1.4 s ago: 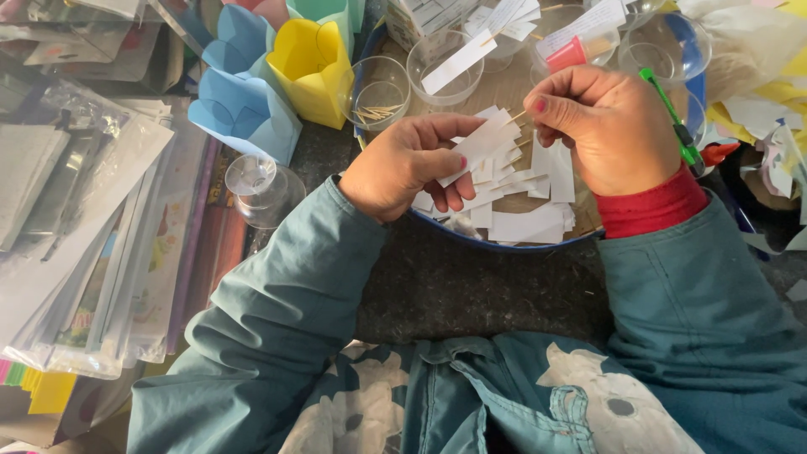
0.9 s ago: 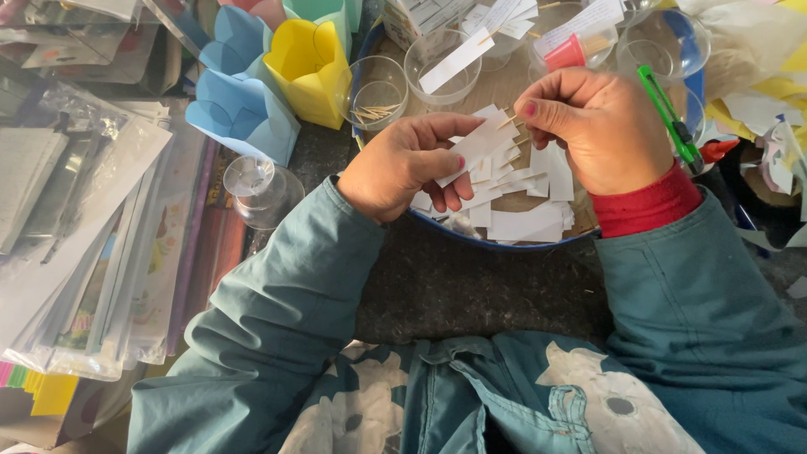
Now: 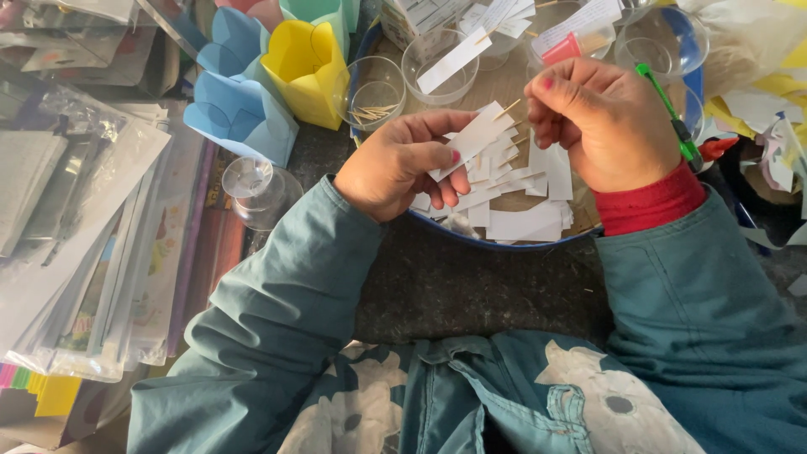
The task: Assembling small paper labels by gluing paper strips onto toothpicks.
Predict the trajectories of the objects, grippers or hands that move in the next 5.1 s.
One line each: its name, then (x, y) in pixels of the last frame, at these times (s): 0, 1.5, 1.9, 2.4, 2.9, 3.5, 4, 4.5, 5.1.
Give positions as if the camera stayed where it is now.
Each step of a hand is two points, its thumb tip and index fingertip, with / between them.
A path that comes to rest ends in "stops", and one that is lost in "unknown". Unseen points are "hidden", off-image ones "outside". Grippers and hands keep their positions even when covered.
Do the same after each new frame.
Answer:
white paper strip: (472, 140) (475, 143) (476, 144) (476, 143) (477, 140) (457, 104) (453, 120) (461, 135) (483, 136)
wooden toothpick: (508, 108) (507, 115) (508, 115) (508, 115) (510, 110) (480, 62) (479, 88) (490, 109) (508, 107)
left hand: (450, 160)/(483, 123) (455, 162)/(484, 125) (455, 161)/(484, 124) (455, 161)/(484, 123) (455, 160)/(484, 122) (441, 124)/(445, 123) (440, 136)/(440, 138) (443, 152)/(444, 152) (463, 158)/(461, 155)
right hand: (548, 83)/(536, 94) (525, 95)/(526, 106) (525, 97)/(525, 107) (526, 98)/(526, 106) (544, 75)/(527, 108) (545, 93)/(535, 100) (559, 93)/(549, 97) (542, 125)/(531, 125) (511, 142)/(505, 144)

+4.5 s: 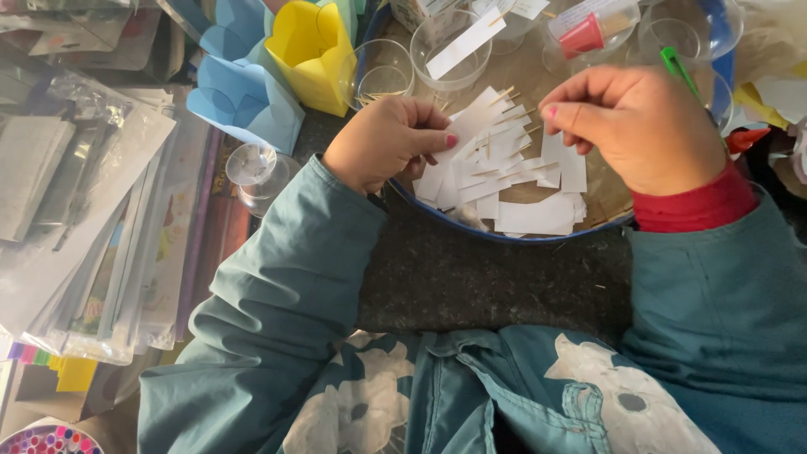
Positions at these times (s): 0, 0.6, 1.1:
white paper strip: (470, 124) (493, 124) (513, 115)
wooden toothpick: (501, 96) (520, 93) (550, 78)
left hand: (451, 141)/(452, 141) (472, 147)/(470, 144) (472, 145)/(475, 138)
right hand: (555, 112)/(544, 112) (522, 131)/(516, 132) (545, 111)/(540, 118)

